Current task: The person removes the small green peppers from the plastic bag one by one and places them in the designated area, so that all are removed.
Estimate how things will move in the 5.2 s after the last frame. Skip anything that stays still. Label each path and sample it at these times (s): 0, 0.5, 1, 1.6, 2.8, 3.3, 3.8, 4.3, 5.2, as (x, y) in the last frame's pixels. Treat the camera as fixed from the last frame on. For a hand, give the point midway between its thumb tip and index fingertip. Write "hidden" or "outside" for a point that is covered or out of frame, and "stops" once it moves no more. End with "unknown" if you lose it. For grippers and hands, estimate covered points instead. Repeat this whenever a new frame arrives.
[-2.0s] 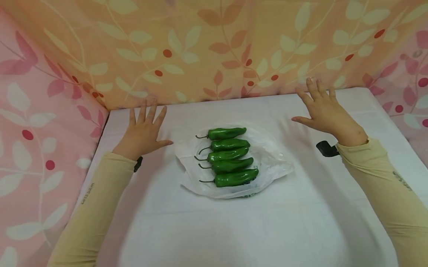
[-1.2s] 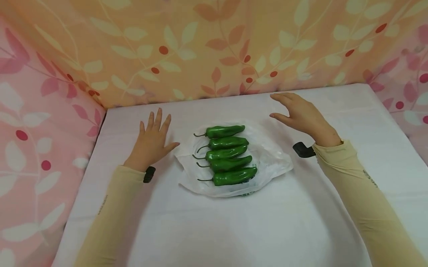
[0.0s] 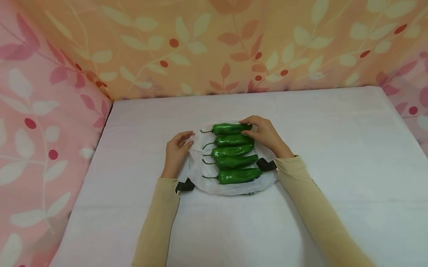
green pepper: (231, 129) (232, 129) (236, 128) (248, 117) (277, 106) (288, 111) stops
right hand: (240, 128) (243, 129) (247, 131) (259, 126) (284, 117) (293, 119) (292, 122) (293, 123) (300, 117)

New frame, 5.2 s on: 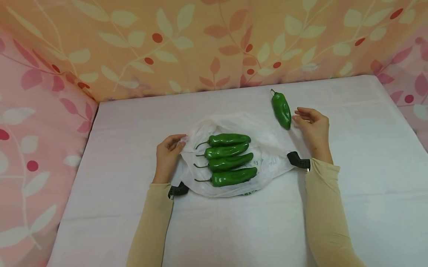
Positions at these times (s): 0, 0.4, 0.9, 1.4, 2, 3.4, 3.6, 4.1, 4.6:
green pepper: (229, 139) (229, 139) (229, 139) (229, 139) (228, 139) (226, 139) (226, 140) (227, 136) (230, 127)
right hand: (295, 112) (281, 109) (246, 127) (241, 134) (240, 138) (240, 138) (239, 138) (240, 135) (245, 130)

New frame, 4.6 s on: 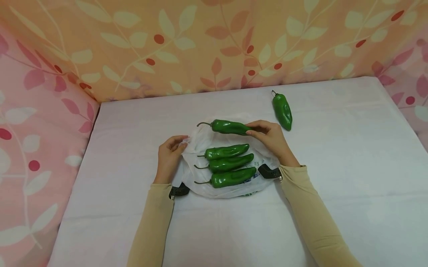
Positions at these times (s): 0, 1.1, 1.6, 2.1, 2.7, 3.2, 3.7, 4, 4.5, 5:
green pepper: (231, 128) (245, 114) (259, 107) (269, 105) (282, 100) (290, 101) (299, 105) (299, 107) (294, 108) (291, 107)
right hand: (246, 130) (260, 119) (273, 114) (281, 111) (293, 109) (299, 109) (308, 111) (309, 113) (301, 118) (298, 118)

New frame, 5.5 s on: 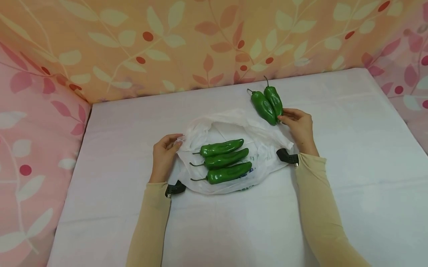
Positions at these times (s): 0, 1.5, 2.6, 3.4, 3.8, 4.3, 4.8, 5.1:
right hand: (280, 113) (285, 109) (241, 135) (235, 143) stops

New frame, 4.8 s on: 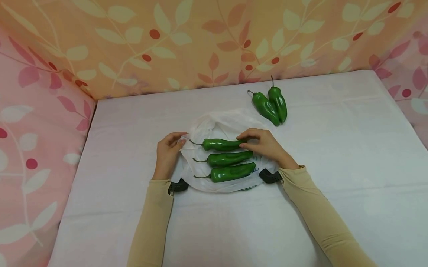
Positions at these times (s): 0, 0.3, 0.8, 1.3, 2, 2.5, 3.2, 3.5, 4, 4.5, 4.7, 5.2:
green pepper: (223, 145) (223, 143) (224, 144) (226, 138) (238, 119) (255, 104) (277, 94) (283, 92) (290, 91) (299, 95) (301, 96) (299, 100)
right hand: (238, 143) (238, 143) (239, 144) (242, 140) (255, 127) (272, 115) (289, 107) (294, 106) (299, 105) (306, 108) stops

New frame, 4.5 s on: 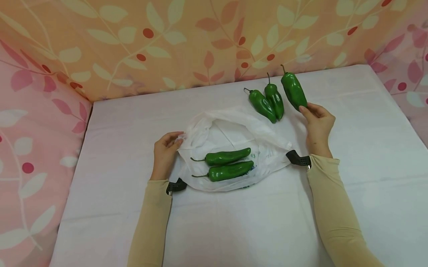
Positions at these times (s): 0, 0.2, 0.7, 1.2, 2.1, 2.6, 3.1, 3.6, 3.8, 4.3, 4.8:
green pepper: (294, 91) (296, 92) (295, 96) (290, 101) (288, 101) stops
right hand: (303, 104) (304, 104) (303, 107) (299, 110) (295, 112) (293, 112) (295, 112) (296, 107) (291, 106) (272, 115) (245, 140)

